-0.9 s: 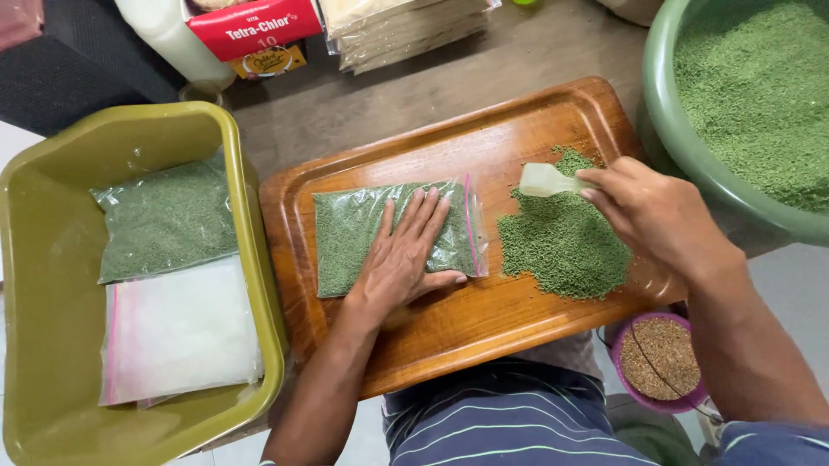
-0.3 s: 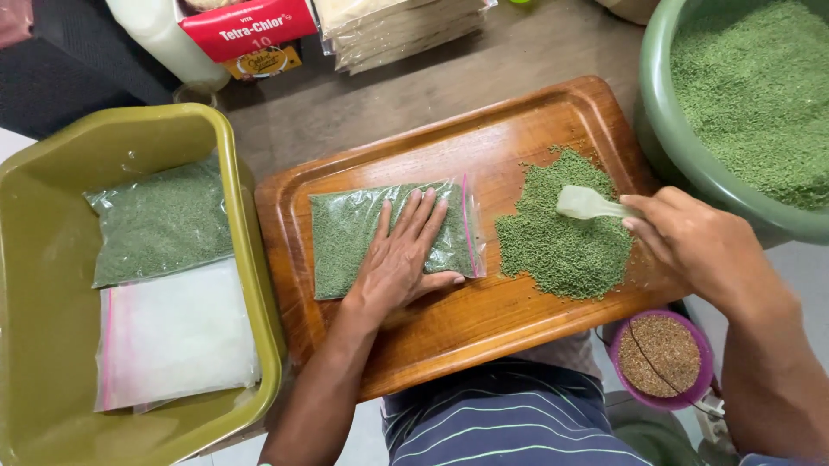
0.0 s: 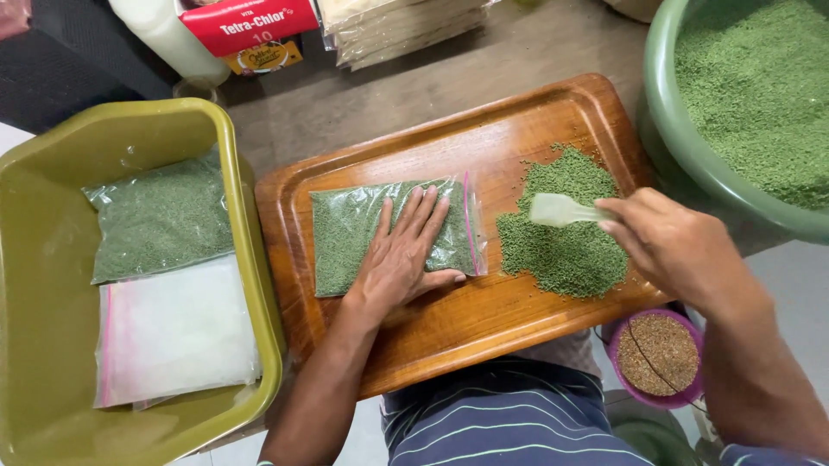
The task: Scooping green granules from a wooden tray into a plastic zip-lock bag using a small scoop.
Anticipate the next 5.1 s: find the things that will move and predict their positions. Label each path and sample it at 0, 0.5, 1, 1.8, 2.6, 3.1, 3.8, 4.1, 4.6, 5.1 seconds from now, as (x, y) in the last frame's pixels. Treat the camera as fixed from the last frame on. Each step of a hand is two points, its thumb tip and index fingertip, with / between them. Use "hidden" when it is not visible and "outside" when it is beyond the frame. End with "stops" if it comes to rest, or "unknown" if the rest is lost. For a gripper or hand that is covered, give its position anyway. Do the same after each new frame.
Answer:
small translucent white plastic scoop: (560, 211) (550, 220) (592, 225) (590, 237) (554, 252) (546, 267) (608, 234) (608, 220) (594, 220) (610, 215)
left hand: (464, 279)/(444, 200) (465, 278)/(445, 199) (464, 278)/(445, 199) (464, 279)/(445, 200) (464, 278)/(446, 200) (463, 277)/(446, 199) (379, 241)/(348, 200) (386, 255)/(347, 210) (374, 226)/(346, 193) (449, 230)/(434, 184)
right hand: (605, 229)/(597, 206) (590, 235)/(584, 211) (643, 244)/(634, 220) (638, 256)/(629, 231) (596, 266)/(587, 240) (596, 283)/(578, 256) (652, 263)/(634, 250) (648, 253)/(631, 238) (637, 253)/(619, 239) (649, 248)/(630, 231)

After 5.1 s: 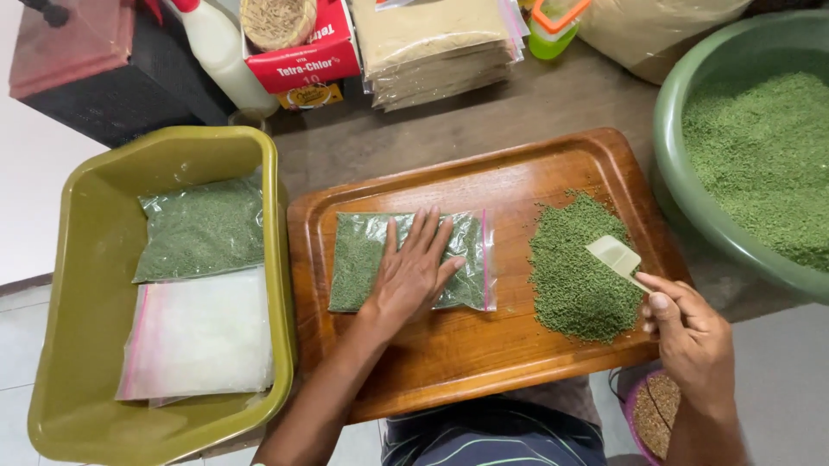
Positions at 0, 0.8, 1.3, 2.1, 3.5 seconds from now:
small translucent white plastic scoop: (619, 260) (654, 246) (614, 246) (557, 222) (546, 253)
left hand: (463, 262)/(452, 218) (450, 282)/(423, 232) (468, 267)/(454, 219) (477, 259)/(462, 220) (462, 403)/(450, 351)
right hand: (657, 295)/(639, 277) (683, 288)/(663, 274) (654, 280)/(639, 257) (593, 238)/(592, 224) (603, 268)/(604, 251)

